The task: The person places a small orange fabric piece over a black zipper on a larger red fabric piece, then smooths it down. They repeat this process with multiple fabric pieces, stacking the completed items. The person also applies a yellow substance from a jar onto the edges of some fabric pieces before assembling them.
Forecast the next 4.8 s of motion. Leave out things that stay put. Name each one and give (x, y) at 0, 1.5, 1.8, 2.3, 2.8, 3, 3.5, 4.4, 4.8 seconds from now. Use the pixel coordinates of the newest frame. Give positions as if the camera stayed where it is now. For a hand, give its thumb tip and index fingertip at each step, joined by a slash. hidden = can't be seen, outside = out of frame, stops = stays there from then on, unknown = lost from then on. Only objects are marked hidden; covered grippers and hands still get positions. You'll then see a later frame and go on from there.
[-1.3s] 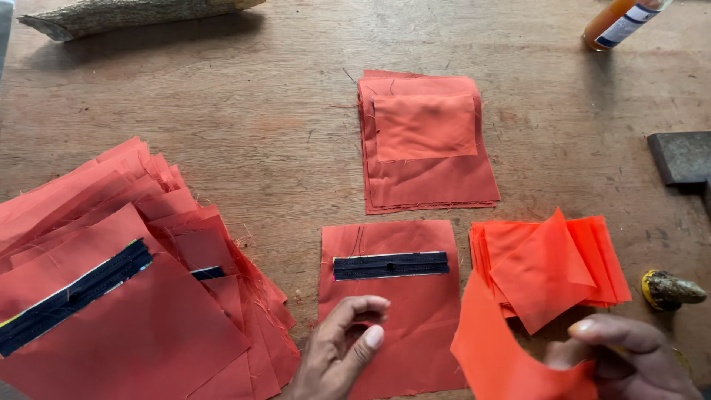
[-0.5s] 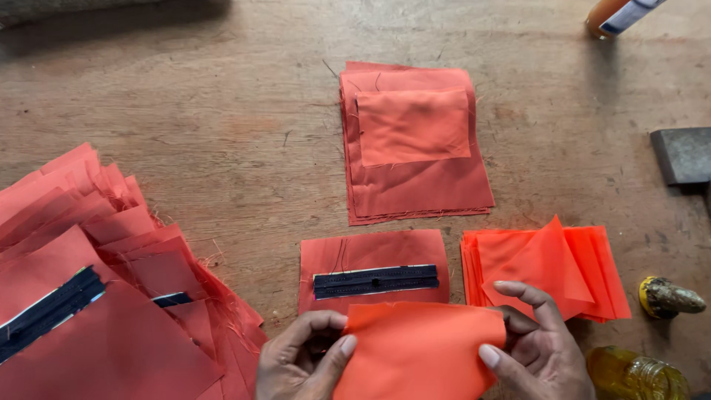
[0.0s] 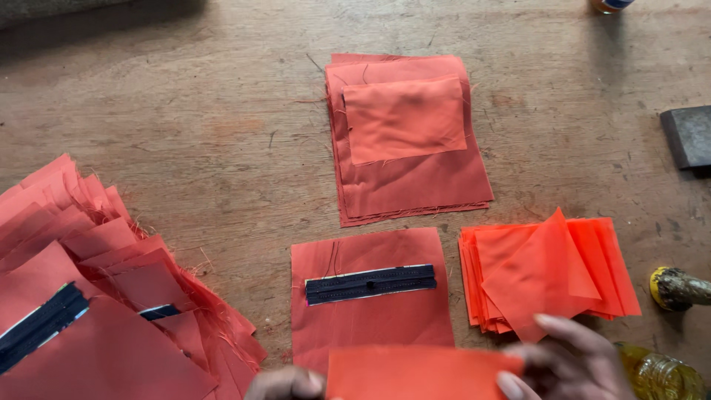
small orange fabric piece: (420, 380) (377, 325) (379, 326) (379, 326) (380, 324) (380, 323) (379, 324) (375, 314) (376, 313)
left hand: (332, 374)/(315, 361) (320, 329)/(320, 298) (319, 329)/(321, 302) (318, 328)/(320, 298) (320, 326)/(321, 294) (319, 325)/(319, 294) (318, 323)/(317, 292) (313, 314)/(314, 286) (353, 330)/(350, 286)
right hand: (508, 375)/(548, 322) (438, 287)/(474, 248) (434, 285)/(473, 248) (433, 282)/(472, 245) (434, 280)/(471, 245) (434, 278)/(469, 246) (433, 280)/(464, 256) (430, 268)/(463, 254) (459, 285)/(479, 250)

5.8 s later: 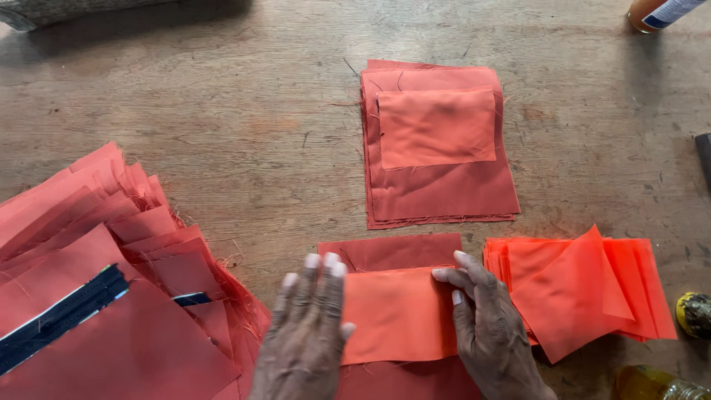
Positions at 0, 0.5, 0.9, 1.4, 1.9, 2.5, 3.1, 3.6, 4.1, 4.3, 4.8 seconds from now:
left hand: (352, 323)/(333, 268) (386, 327)/(422, 275) (442, 351)/(430, 277) outside/(435, 340) (306, 365)/(300, 347) (340, 352)/(323, 358) (343, 350)/(325, 356) (339, 355)/(326, 357) (337, 355)/(327, 359) (337, 355)/(326, 362) (330, 355)/(321, 353)
right hand: (457, 294)/(460, 254) (522, 342)/(537, 302) (520, 378)/(511, 348) (501, 371)/(516, 335) (472, 369)/(512, 333) (473, 358)/(513, 326) (472, 350)/(503, 315) (474, 345)/(503, 311) (459, 347)/(499, 306) (460, 347)/(500, 307) (465, 346)/(499, 311)

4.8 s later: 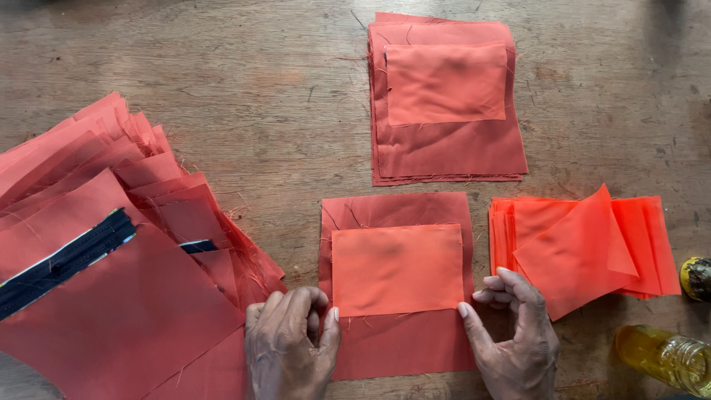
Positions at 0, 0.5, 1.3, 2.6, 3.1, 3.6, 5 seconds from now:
left hand: (332, 312)/(323, 310) (433, 361)/(426, 297) (410, 344)/(377, 268) (461, 320)/(467, 255) (434, 303)/(422, 243) (400, 283)/(366, 217) (419, 311)/(396, 211)
right hand: (467, 308)/(502, 273) (473, 323)/(490, 296) (465, 308)/(480, 278) (489, 344)/(512, 322) (505, 275)/(513, 228) (461, 212)/(454, 176) (485, 224)/(478, 201)

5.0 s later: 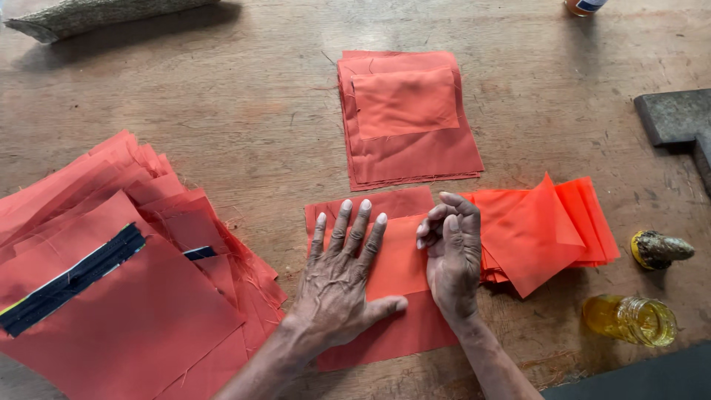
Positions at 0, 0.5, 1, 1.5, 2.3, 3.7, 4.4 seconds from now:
left hand: (404, 305)/(374, 216) (356, 318)/(343, 262) (346, 342)/(352, 312) (343, 338)/(330, 286) (424, 171)/(410, 109) (501, 232)/(506, 171) (436, 223)/(425, 165)
right hand: (453, 220)/(445, 201) (460, 233)/(444, 211) (454, 234)/(443, 214) (481, 231)/(468, 213) (451, 314)/(443, 290) (459, 345)/(445, 325) (460, 343)/(455, 319)

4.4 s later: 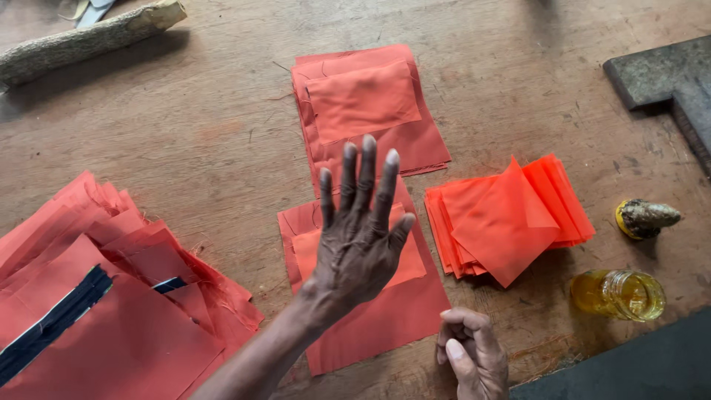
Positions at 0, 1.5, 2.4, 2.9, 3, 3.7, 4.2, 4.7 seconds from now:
small orange fabric piece: (358, 253) (358, 253) (358, 253) (365, 263) (368, 264) (375, 263) (381, 108) (363, 99)
red fabric panel with black zipper: (361, 272) (361, 272) (361, 272) (369, 274) (372, 272) (375, 269) (385, 117) (366, 119)
left hand: (408, 223)/(389, 166) (346, 182)/(309, 125) (454, 235)/(442, 173) (329, 257)/(317, 239) (328, 242)/(310, 212) (347, 232)/(346, 195) (333, 67)/(319, 17) (334, 66)/(310, 7)
right hand: (453, 339)/(446, 316) (461, 342)/(457, 318) (456, 347)/(450, 326) (443, 329)/(469, 302) (449, 308)/(478, 274) (450, 265)/(485, 222) (527, 269)/(510, 245) (488, 271)/(468, 270)

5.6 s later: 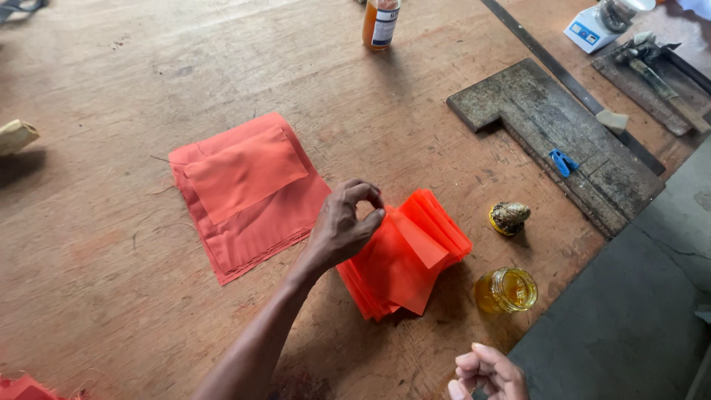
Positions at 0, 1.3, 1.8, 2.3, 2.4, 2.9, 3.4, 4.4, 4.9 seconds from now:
small orange fabric piece: (400, 258) (394, 229) (377, 199) (454, 319) (455, 380) (451, 389) (447, 362) stops
left hand: (381, 210)/(377, 204) (357, 201)/(368, 196) (368, 188)/(362, 172) (438, 353)/(462, 311) (455, 397)/(471, 358) outside/(465, 363) (445, 379)/(460, 324) (440, 381)/(449, 326) (445, 376)/(454, 321)
right hand: (456, 373)/(478, 339) (423, 344)/(440, 318) (422, 340)/(438, 310) (517, 372)/(550, 334) (525, 359)/(543, 302) (492, 324)/(490, 290) (516, 324)/(519, 288) outside/(502, 356) outside/(526, 366)

